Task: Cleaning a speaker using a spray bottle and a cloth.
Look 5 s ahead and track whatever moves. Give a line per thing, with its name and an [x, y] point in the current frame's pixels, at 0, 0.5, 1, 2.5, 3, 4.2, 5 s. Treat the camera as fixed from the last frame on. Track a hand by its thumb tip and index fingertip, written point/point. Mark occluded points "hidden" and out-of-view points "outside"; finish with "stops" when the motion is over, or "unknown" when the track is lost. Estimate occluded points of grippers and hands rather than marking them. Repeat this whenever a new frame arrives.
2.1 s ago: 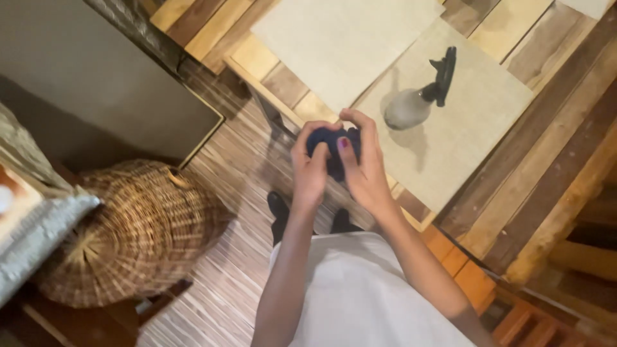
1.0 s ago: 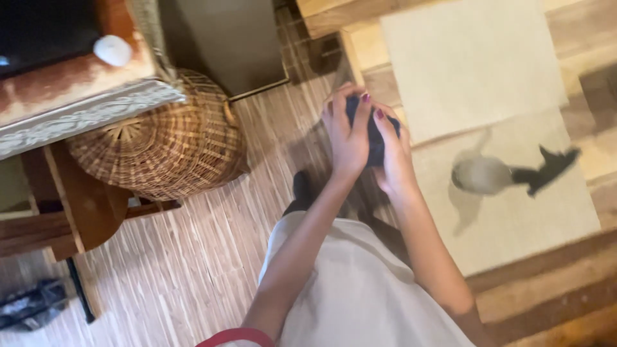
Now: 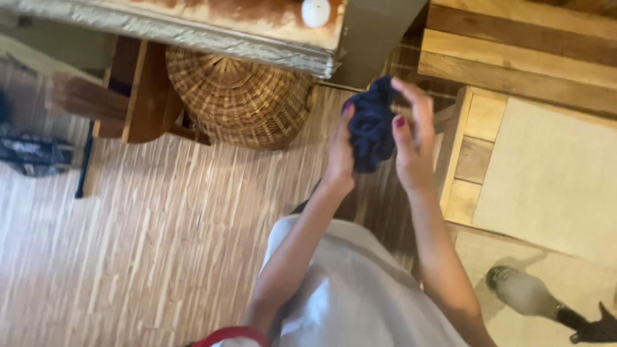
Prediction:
dark blue cloth: [370, 125] [295, 145] [199, 46] [237, 27] outside [256, 29] [121, 21]
left hand: [346, 111]/[362, 107] [266, 137]/[283, 131] [186, 58]/[183, 47] [180, 22]/[182, 13] [77, 17]/outside [146, 36]/[143, 3] [95, 54]/[95, 49]
right hand: [392, 121]/[396, 87] [272, 164]/[284, 117] [201, 50]/[206, 19] [235, 33]/[237, 1] [122, 12]/outside [247, 27]/[259, 14] [121, 29]/[89, 17]

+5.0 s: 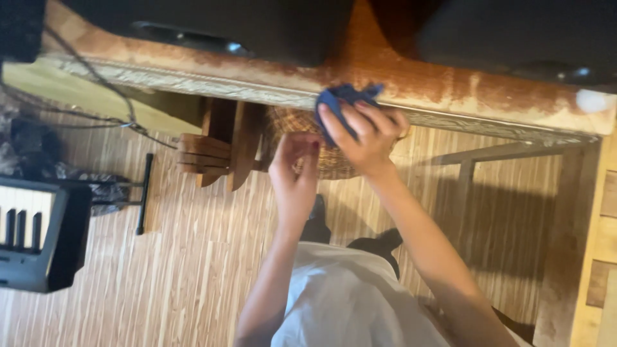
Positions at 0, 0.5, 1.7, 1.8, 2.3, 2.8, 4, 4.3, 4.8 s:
dark blue cloth: [342, 109] [520, 136] [414, 131] [448, 135] [531, 144] [434, 122] [499, 143] outside [597, 135]
left hand: [316, 146]/[315, 140] [410, 139]/[415, 133] [373, 137]/[374, 131] [406, 138]/[408, 133] [490, 146]/[491, 139] [387, 138]/[390, 131] [435, 149]/[435, 146] [536, 162]/[545, 156] [555, 153]/[584, 111]
right hand: [326, 112]/[321, 112] [512, 130]/[552, 125] [404, 133]/[398, 131] [437, 139]/[432, 134] [506, 147]/[552, 141] [412, 127]/[437, 118] [480, 147]/[496, 137] [613, 161]/outside [571, 140]/[613, 122]

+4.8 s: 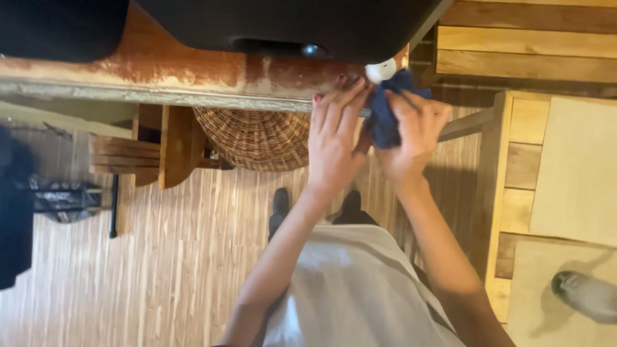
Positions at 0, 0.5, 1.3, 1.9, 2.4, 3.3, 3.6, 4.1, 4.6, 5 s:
dark blue cloth: [389, 108] [417, 124] [389, 128] [338, 130] [254, 137] [143, 107] [138, 82] [135, 60] [157, 50] [149, 54]
left hand: [365, 129]/[365, 86] [380, 144]/[385, 129] [372, 154]/[372, 148] [342, 155]/[334, 148] [264, 161]/[261, 139] [179, 134]/[174, 109] [179, 118]/[176, 94] [128, 104]/[82, 53] [137, 82]/[107, 37] [127, 103]/[122, 77]
right hand: [376, 115]/[390, 94] [404, 133]/[416, 117] [374, 133]/[389, 123] [342, 141]/[336, 128] [268, 152]/[243, 127] [144, 123]/[117, 74] [128, 106]/[93, 75] [161, 104]/[124, 39] [148, 63]/[134, 10] [170, 93]/[145, 35]

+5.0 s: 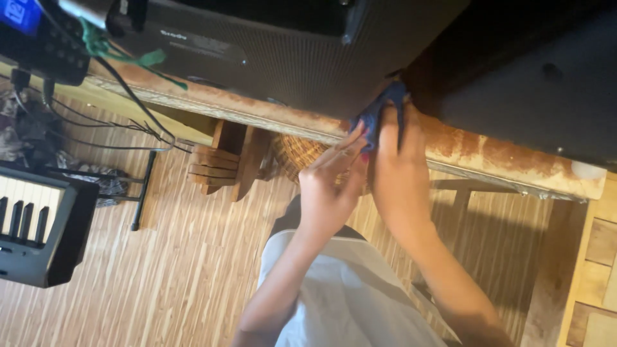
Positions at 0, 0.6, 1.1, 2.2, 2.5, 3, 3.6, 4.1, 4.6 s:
dark blue cloth: [381, 112] [384, 112] [378, 122] [373, 123] [368, 136] [300, 131] [175, 104] [267, 129] [281, 129]
left hand: [363, 158]/[364, 134] [371, 150]/[373, 122] [369, 161]/[372, 139] [355, 163]/[367, 143] [346, 160]/[350, 151] [270, 146]/[265, 124] [171, 123]/[161, 101] [231, 139]/[227, 123] [219, 136]/[217, 121]
right hand: [379, 147]/[394, 99] [378, 121]/[398, 82] [375, 153]/[400, 111] [379, 160]/[390, 115] [359, 157]/[388, 122] [299, 144]/[314, 126] [191, 107]/[183, 85] [275, 143]/[274, 113] [283, 130]/[290, 115]

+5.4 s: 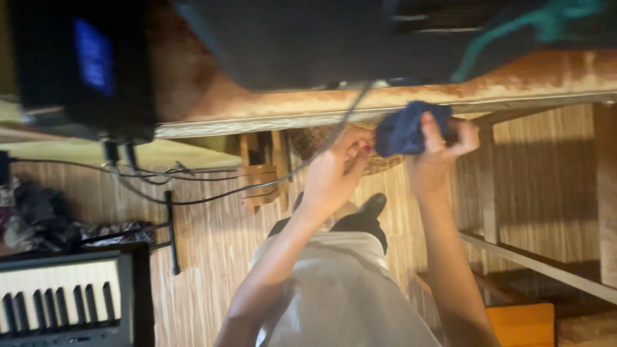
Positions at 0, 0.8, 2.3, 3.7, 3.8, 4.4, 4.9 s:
dark blue cloth: [410, 129] [276, 140] [222, 145] [197, 124] [196, 111] [211, 112] [215, 111]
left hand: [367, 152]/[367, 137] [260, 161]/[259, 153] [207, 176]/[210, 166] [235, 148]/[227, 136] [231, 148]/[219, 137] [227, 165]/[206, 145] [226, 158]/[201, 131]
right hand: [412, 130]/[418, 120] [277, 147]/[270, 138] [225, 160]/[207, 135] [201, 120]/[180, 81] [194, 124]/[175, 87] [213, 152]/[186, 118] [215, 139]/[189, 85]

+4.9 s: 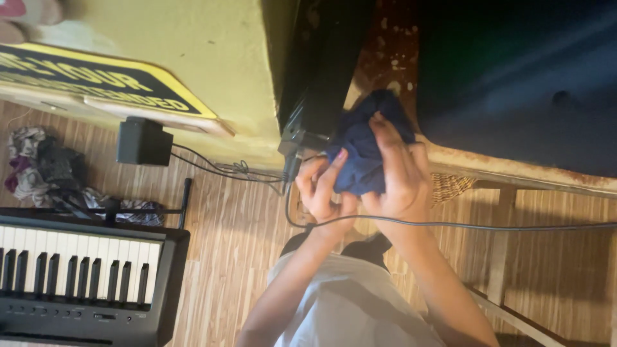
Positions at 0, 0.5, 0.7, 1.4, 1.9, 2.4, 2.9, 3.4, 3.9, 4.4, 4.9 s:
dark blue cloth: [368, 145] [370, 152] [356, 142] [369, 150] [443, 187] [555, 238] outside outside outside outside outside
left hand: [348, 184]/[341, 156] [355, 192]/[355, 159] [336, 183]/[330, 157] [340, 194]/[334, 176] [414, 208]/[416, 187] [530, 249]/[522, 209] outside outside outside outside outside
right hand: [365, 171]/[375, 123] [363, 163]/[384, 128] [348, 157]/[357, 116] [356, 175]/[354, 153] [435, 194]/[456, 182] [543, 249]/[599, 247] outside outside outside outside outside

